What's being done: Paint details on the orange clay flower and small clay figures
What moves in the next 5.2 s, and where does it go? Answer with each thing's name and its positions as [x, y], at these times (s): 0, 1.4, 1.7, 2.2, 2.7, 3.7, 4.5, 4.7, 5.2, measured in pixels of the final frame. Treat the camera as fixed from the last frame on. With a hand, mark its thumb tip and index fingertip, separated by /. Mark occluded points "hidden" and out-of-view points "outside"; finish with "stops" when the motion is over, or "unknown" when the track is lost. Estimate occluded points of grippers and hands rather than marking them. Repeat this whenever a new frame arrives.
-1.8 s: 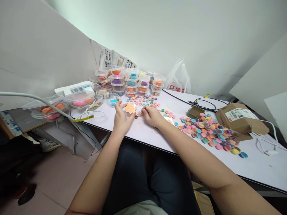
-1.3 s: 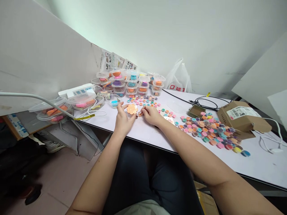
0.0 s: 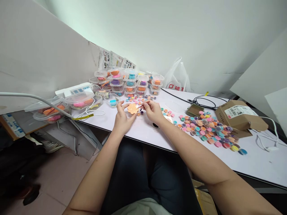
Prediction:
orange clay flower: [132, 109] [127, 109] [128, 109] [133, 109] [134, 110] [135, 109] [136, 110] [138, 111] [138, 112]
thin red paintbrush: [140, 106] [138, 112] [138, 112] [141, 106] [141, 105] [142, 106] [142, 108] [145, 105] [143, 110]
left hand: [137, 114]/[125, 101] [131, 113]/[119, 103] [132, 113]/[120, 103] [137, 115]/[126, 102] [137, 115]/[126, 102] [138, 116]/[127, 102] [139, 117]/[129, 102] [139, 118]/[130, 103] [140, 119]/[131, 103]
right hand: [143, 102]/[142, 106] [140, 109]/[141, 114] [140, 108]/[141, 113] [145, 100]/[143, 104] [145, 100]/[143, 104] [145, 100]/[143, 104] [143, 101]/[145, 109] [148, 98]/[149, 106] [143, 102]/[146, 111]

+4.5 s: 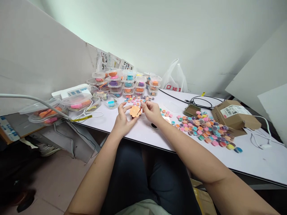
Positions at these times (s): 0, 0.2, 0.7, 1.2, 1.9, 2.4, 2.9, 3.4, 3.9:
orange clay flower: [135, 111] [136, 112] [137, 113] [137, 114] [139, 115] [139, 115] [129, 111] [126, 112] [124, 112]
thin red paintbrush: [140, 109] [144, 106] [142, 111] [140, 110] [144, 107] [146, 104] [137, 103] [134, 107] [135, 105]
left hand: [138, 118]/[127, 103] [138, 118]/[128, 104] [139, 119]/[130, 104] [140, 120]/[132, 105] [140, 121]/[133, 105] [141, 121]/[130, 105] [123, 110]/[133, 108] [120, 111]/[130, 108] [117, 111]/[131, 109]
right hand: [142, 102]/[144, 110] [147, 98]/[148, 107] [142, 103]/[145, 112] [139, 104]/[145, 112] [145, 99]/[148, 109] [150, 96]/[150, 106] [145, 103]/[140, 103] [139, 110]/[133, 110] [142, 110]/[135, 107]

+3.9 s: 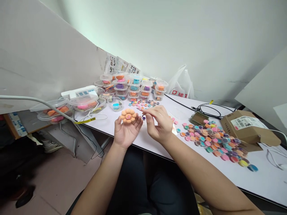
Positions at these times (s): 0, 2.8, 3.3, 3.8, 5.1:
orange clay flower: [129, 116] [116, 102] stops
thin red paintbrush: [141, 110] [151, 109] [181, 107] hidden [186, 114]
right hand: [148, 116]/[141, 113] [154, 104]/[150, 109] [184, 101]/[181, 107] [204, 115]/[203, 115] [191, 109]/[189, 116]

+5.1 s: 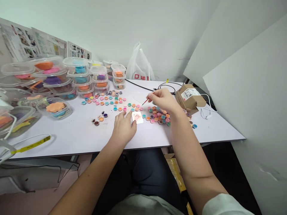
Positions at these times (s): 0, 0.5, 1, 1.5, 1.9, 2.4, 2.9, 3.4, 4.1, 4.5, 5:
thin red paintbrush: [146, 101] [137, 117] [136, 117] [139, 121] [139, 121] [139, 121] [138, 121] [138, 121] [140, 122] [139, 120] [138, 118]
left hand: [134, 120]/[130, 111] [136, 122]/[131, 114] [136, 122]/[131, 114] [136, 121]/[131, 114] [127, 111]/[129, 116] [123, 108]/[124, 121] [131, 111]/[128, 122] [133, 113]/[134, 116] [134, 115]/[134, 116] [132, 110]/[129, 121] [157, 160]/[149, 178]
right hand: [149, 95]/[149, 102] [140, 118]/[136, 121] [139, 118]/[135, 120] [142, 122]/[144, 128] [144, 122]/[147, 130] [143, 122]/[150, 130] [143, 124]/[147, 130] [142, 125]/[147, 130] [142, 125]/[147, 130] [141, 122]/[145, 128] [141, 120]/[145, 126]

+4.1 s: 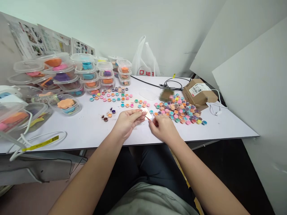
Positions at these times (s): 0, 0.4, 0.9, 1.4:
left hand: [144, 111]/[144, 112] [142, 106]/[139, 117] [168, 156]/[160, 172] [142, 137]/[144, 136]

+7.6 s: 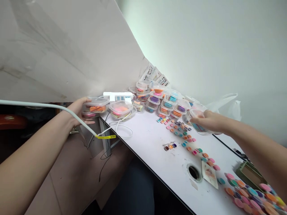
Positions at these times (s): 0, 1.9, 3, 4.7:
small clear tub with blue clay: [198, 121] [223, 145] hidden [247, 160]
clear lidded tub with orange clay: [96, 106] [179, 164] outside [210, 195]
clear lidded tub with pink clay: [93, 115] [206, 161] [224, 149] [252, 152]
left hand: [91, 101]/[93, 109] [178, 149]/[184, 159] [219, 207]/[221, 192] outside/[214, 175]
right hand: [191, 119]/[200, 122] [218, 134]/[217, 132] [249, 149]/[248, 156] outside/[196, 173]

